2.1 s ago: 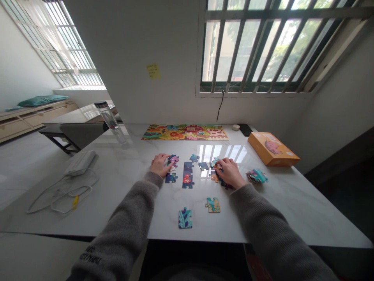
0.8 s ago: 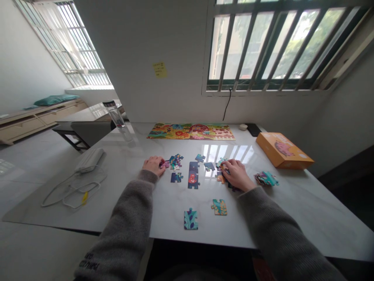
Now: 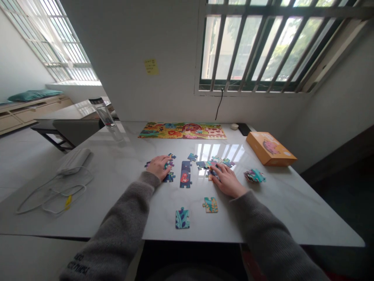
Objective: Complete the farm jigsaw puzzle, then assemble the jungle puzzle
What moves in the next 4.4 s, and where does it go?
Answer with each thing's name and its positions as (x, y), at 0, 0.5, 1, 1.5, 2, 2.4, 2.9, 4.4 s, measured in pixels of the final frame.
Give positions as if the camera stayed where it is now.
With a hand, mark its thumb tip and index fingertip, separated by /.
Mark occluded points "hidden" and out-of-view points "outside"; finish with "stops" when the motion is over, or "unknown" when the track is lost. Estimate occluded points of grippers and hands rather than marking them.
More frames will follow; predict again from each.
left hand: (171, 167)/(173, 161) (205, 184)/(210, 176) (200, 176)/(205, 172) (192, 176)/(195, 172) (183, 166)/(186, 164) (191, 175)/(191, 166) (190, 177)/(191, 168) (203, 183)/(203, 174)
right hand: (213, 176)/(211, 168) (223, 178)/(215, 172) (222, 179)/(219, 172) (212, 175)/(209, 170) (215, 174)/(214, 171) (198, 185)/(191, 176) (220, 173)/(214, 166) (220, 169)/(218, 160)

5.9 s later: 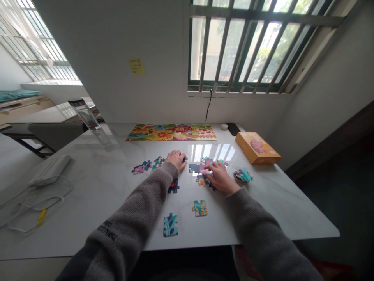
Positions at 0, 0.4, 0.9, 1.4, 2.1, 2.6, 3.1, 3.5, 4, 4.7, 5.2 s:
orange and navy puzzle piece: (202, 181) (202, 181) (202, 181) (203, 184) (198, 175) (198, 174) (198, 173) (198, 174) (197, 178) (196, 173) (193, 175)
left hand: (186, 162)/(185, 158) (190, 174)/(191, 170) (188, 176)/(191, 171) (189, 177)/(191, 171) (195, 176)/(195, 170) (195, 175)/(194, 169) (195, 174)/(194, 167) (195, 175)/(195, 170) (198, 182)/(193, 178) (190, 168)/(188, 170) (173, 175)/(177, 172)
right hand: (207, 174)/(204, 169) (205, 186)/(205, 179) (214, 174)/(211, 172) (203, 191)/(204, 180) (201, 175)/(206, 177) (200, 175)/(202, 174) (199, 177)/(200, 181) (201, 175)/(202, 182) (201, 176)/(201, 176) (200, 179)/(197, 166) (193, 179)/(190, 173)

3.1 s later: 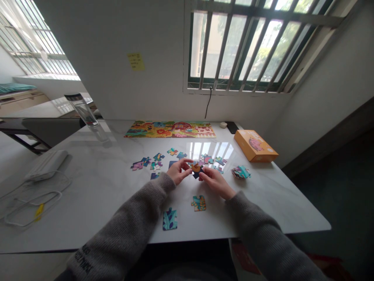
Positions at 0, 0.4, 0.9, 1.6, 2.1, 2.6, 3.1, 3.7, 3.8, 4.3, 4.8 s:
orange and navy puzzle piece: (197, 169) (197, 170) (196, 174) (196, 169) (192, 171) (185, 167) (184, 178) (182, 166) stops
left hand: (194, 171)/(194, 163) (194, 171)/(194, 167) (197, 178)/(192, 174) (190, 164)/(188, 167) (172, 171)/(176, 169) (178, 176)/(177, 168) (175, 174)/(178, 166) (173, 174)/(176, 166) (174, 174)/(175, 166) (162, 167)/(164, 160) (167, 171)/(170, 166)
right hand: (198, 173)/(199, 178) (200, 171)/(201, 178) (200, 173)/(200, 172) (199, 175)/(197, 162) (192, 176)/(189, 169) (187, 171)/(184, 163) (186, 182)/(184, 177) (185, 170)/(183, 167) (184, 170)/(183, 167) (196, 167)/(192, 164) (200, 168)/(196, 166)

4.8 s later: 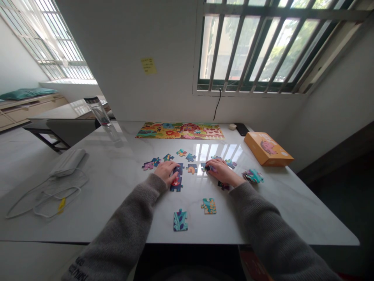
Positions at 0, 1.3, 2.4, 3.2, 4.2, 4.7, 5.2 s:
red and teal puzzle piece: hidden (219, 168) (200, 166) (194, 173) (192, 170) (189, 172) (182, 186)
left hand: (176, 172)/(179, 167) (181, 175)/(184, 172) (190, 169)/(189, 165) (196, 179)/(195, 176) (190, 169)/(188, 164) (190, 169)/(186, 166) (170, 176)/(177, 176)
right hand: (210, 171)/(206, 168) (219, 170)/(216, 167) (202, 169)/(196, 156) (197, 168)/(198, 173) (194, 170)/(198, 174) (192, 179)/(190, 167) (184, 192)/(184, 183)

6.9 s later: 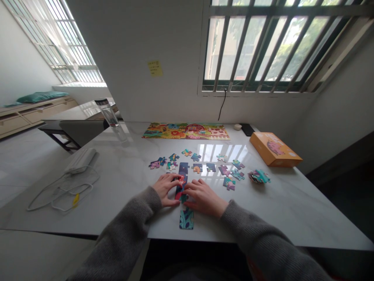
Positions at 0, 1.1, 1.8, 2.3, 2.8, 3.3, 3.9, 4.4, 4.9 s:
teal leaf-patterned corner puzzle piece: (186, 219) (186, 219) (181, 211) stops
left hand: (178, 202)/(181, 188) (180, 196)/(184, 185) (178, 190)/(183, 184) (181, 196)/(183, 185) (182, 199)/(183, 186) (182, 198)/(182, 188) (178, 201)/(181, 191) (179, 206)/(183, 189) (170, 189)/(175, 182)
right hand: (184, 204)/(182, 196) (190, 223)/(191, 211) (184, 221)/(185, 205) (181, 218)/(182, 207) (182, 219)/(181, 209) (184, 219)/(182, 211) (183, 218)/(181, 209) (218, 209)/(215, 197) (219, 212)/(216, 201)

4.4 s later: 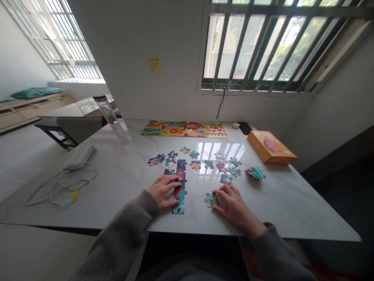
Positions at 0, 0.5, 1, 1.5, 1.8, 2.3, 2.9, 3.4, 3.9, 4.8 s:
dark blue puzzle piece: (169, 172) (169, 172) (167, 173) (164, 171) (164, 170) (184, 176) (196, 175) (198, 173) (195, 175) (195, 176)
left hand: (178, 201)/(181, 185) (169, 185)/(173, 178) (164, 177)/(169, 170) (162, 175)/(167, 165) (165, 173)/(167, 163) (185, 173)/(183, 170) (190, 174)/(193, 167) (186, 175)/(189, 165) (192, 180)/(192, 168) (181, 173)/(183, 170)
right hand: (215, 204)/(212, 192) (216, 207)/(213, 197) (216, 207)/(212, 196) (216, 205)/(213, 195) (216, 202)/(213, 195) (206, 187)/(202, 186) (200, 170)/(203, 175) (201, 168)/(205, 175) (199, 170)/(200, 174) (198, 180)/(194, 175)

